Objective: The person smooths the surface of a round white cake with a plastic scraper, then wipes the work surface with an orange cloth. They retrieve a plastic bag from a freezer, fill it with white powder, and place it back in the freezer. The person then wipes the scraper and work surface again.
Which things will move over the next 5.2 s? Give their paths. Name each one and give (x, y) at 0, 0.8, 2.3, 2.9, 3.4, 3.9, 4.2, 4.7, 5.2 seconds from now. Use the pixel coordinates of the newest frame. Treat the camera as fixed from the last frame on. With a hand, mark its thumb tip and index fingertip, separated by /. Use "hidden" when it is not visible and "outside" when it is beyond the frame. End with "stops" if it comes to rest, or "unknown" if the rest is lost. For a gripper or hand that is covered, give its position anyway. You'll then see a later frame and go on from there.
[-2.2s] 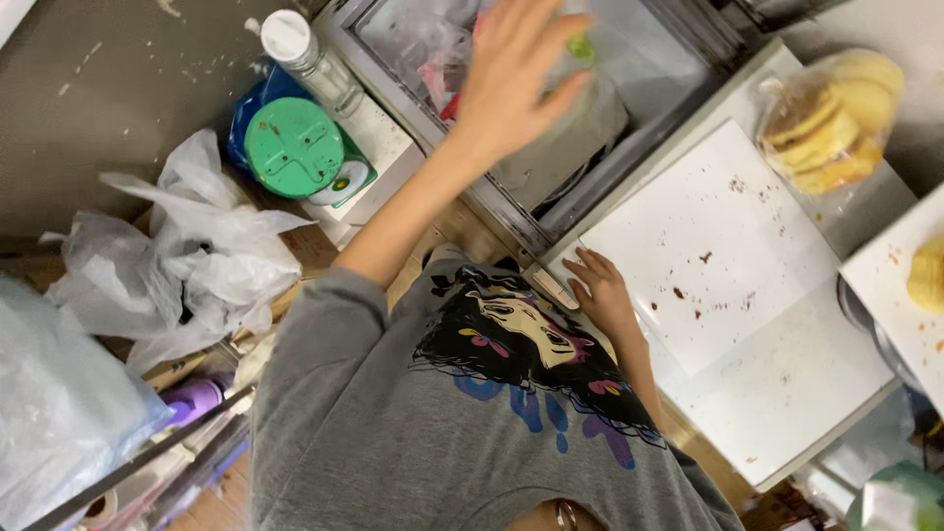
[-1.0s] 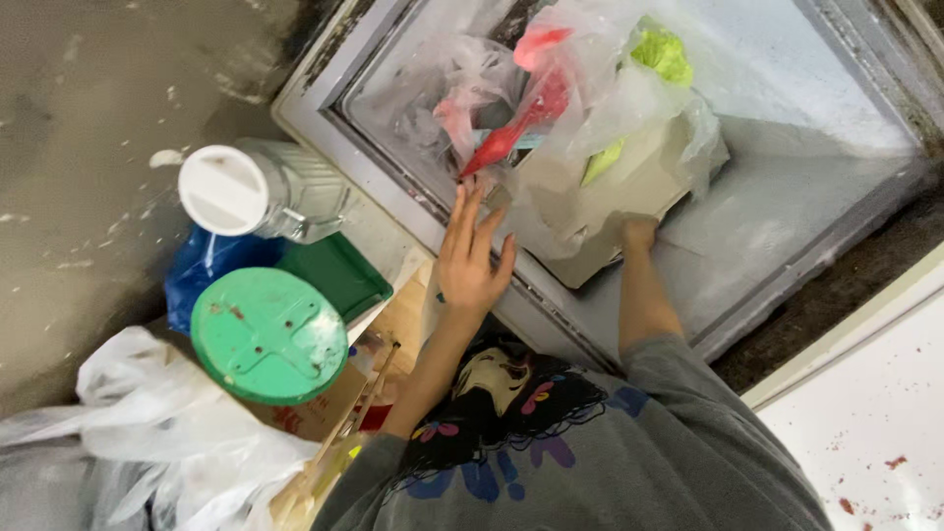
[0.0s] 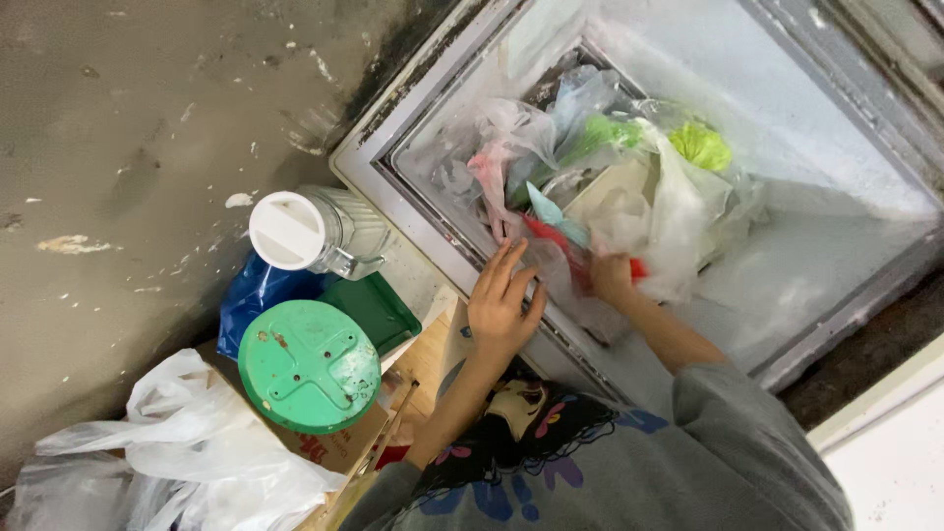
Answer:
piping bag with white cream: (674, 214) (686, 203) hidden outside outside outside outside outside outside
piping bag with red icing: (575, 254) (600, 261) (600, 261) (600, 261) hidden hidden hidden hidden hidden
left hand: (538, 281)/(531, 271) (536, 282)/(531, 274) outside outside outside outside outside outside outside
right hand: (589, 278)/(584, 246) (682, 155)/(700, 137) outside outside outside outside outside outside outside

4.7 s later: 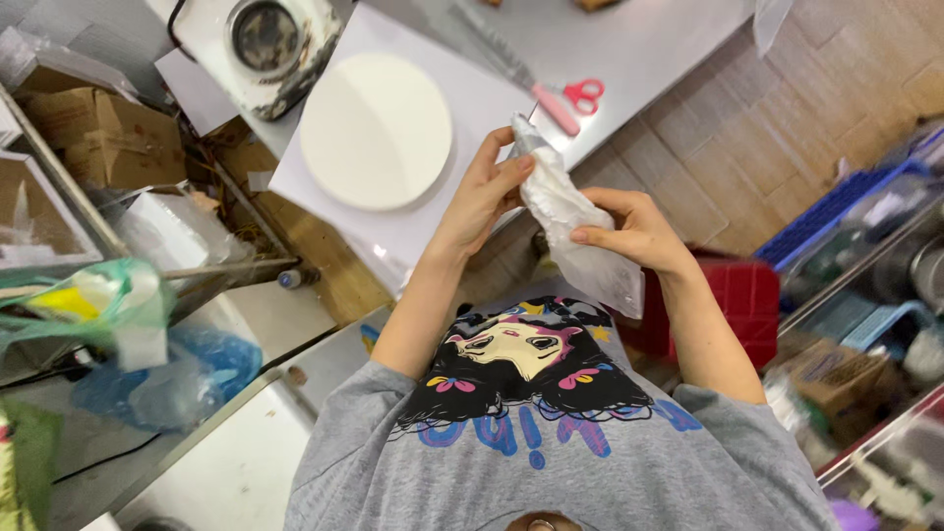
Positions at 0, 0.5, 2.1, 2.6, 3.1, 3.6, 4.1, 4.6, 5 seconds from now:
piping bag with white cream: (572, 221) outside outside outside (678, 48) (676, 21) outside outside outside
clear piping bag with metal nozzle: (540, 162) outside outside outside outside (681, 36) outside outside outside
left hand: (528, 157)/(529, 134) outside (627, 5)/outside outside outside outside outside outside outside
right hand: (577, 238)/(567, 207) outside outside outside outside outside outside outside outside

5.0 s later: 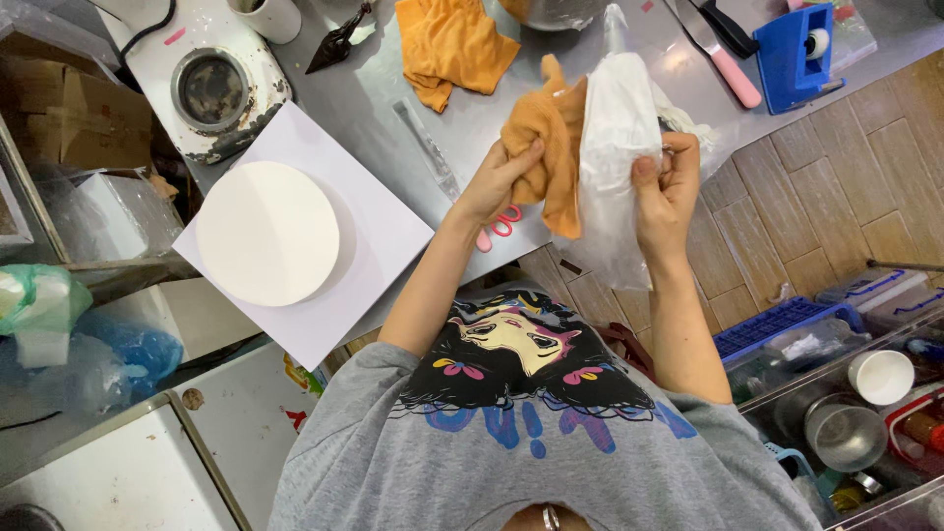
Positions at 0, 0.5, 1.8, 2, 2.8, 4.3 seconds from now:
piping bag with white cream: (617, 155) (595, 125) (562, 188) (601, 175) (553, 170) (617, 180)
clear piping bag with metal nozzle: (617, 89) (604, 81) (537, 164) (578, 111) (518, 96) (607, 115)
small orange cloth: (549, 143) (574, 151) (487, 104) (430, 92) (512, 135) (531, 110)
left hand: (536, 150)/(547, 129) (574, 170)/(551, 129) (473, 99)/(468, 68) (401, 102)/(420, 70) (526, 141)/(516, 128) (541, 112)/(543, 94)
right hand: (642, 156)/(652, 148) (587, 172)/(604, 159) (573, 207)/(573, 193) (602, 189)/(606, 173) (536, 202)/(579, 138) (619, 216)/(605, 166)

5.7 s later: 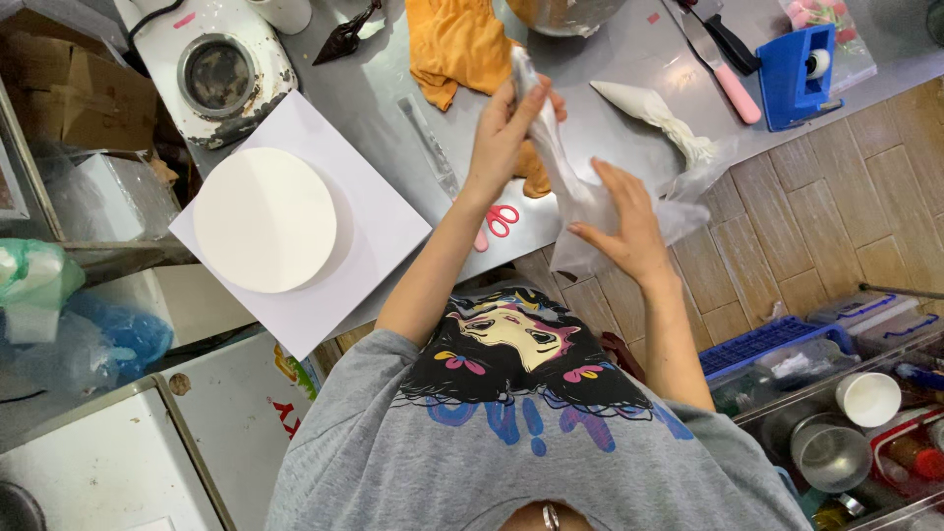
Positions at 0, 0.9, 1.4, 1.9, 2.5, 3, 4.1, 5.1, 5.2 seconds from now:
piping bag with white cream: (578, 192) (569, 166) (611, 187) (776, 193) (648, 162) (567, 297) outside (409, 527) (411, 529)
clear piping bag with metal nozzle: (546, 133) (489, 138) (479, 164) (495, 189) stops
left hand: (539, 90)/(550, 83) (427, 87)/(454, 83) (393, 112)/(428, 112) (464, 87)/(435, 69) (573, 209)/(572, 184) (504, 320)/(512, 297) outside outside outside
right hand: (576, 225)/(598, 166) (604, 210)/(612, 192) (650, 210)/(642, 220) (812, 239)/(807, 219) (616, 209)/(606, 139) (554, 327)/(554, 302) (370, 517)/(352, 501) (356, 507)/(328, 483) (358, 501)/(330, 478)

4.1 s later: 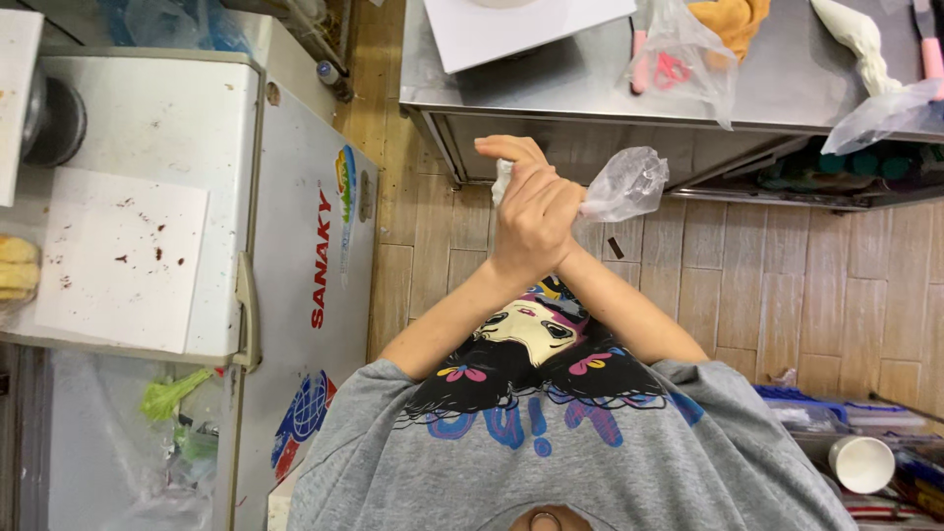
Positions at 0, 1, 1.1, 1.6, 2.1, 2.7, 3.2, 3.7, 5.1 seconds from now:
piping bag with white cream: (568, 192) (535, 200) (535, 204) (539, 213) (539, 217) (513, 124) (494, 136) (523, 150) (366, 191)
left hand: (577, 208)/(575, 199) (589, 224)/(590, 226) (594, 227)/(594, 229) (608, 241)/(598, 248) (610, 254)/(609, 255) (491, 153)/(477, 122) (411, 136)/(407, 145) (494, 169)/(484, 126) (332, 265)/(332, 236)
right hand: (503, 172)/(492, 152) (493, 160)/(472, 132) (493, 160)/(471, 134) (487, 153)/(464, 136) (472, 153)/(455, 139) (480, 158)/(482, 140) (519, 154)/(517, 150) (544, 153)/(537, 142) (385, 86)/(371, 114)

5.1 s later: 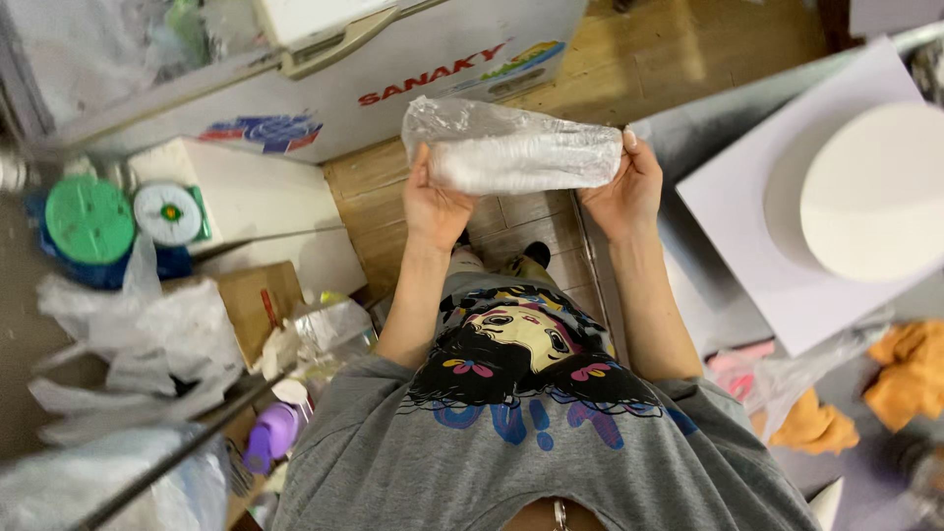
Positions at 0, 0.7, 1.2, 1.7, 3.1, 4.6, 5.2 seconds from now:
piping bag with white cream: (513, 152) (217, 71) (59, 55) (122, 96) (172, 124) outside outside
beige square board: hidden hidden hidden outside outside (57, 48) (57, 48)
left hand: (420, 145)/(451, 128) (129, 145)/(132, 88) (157, 94)/(133, 73) (158, 95)/(147, 90) (195, 111)/(188, 109) outside outside
right hand: (636, 130)/(599, 127) (332, 12)/(264, 36) outside/(46, 11) (253, 10)/(280, 12) (182, 16)/(202, 23) (292, 14)/(299, 12) (326, 54)/(329, 54)

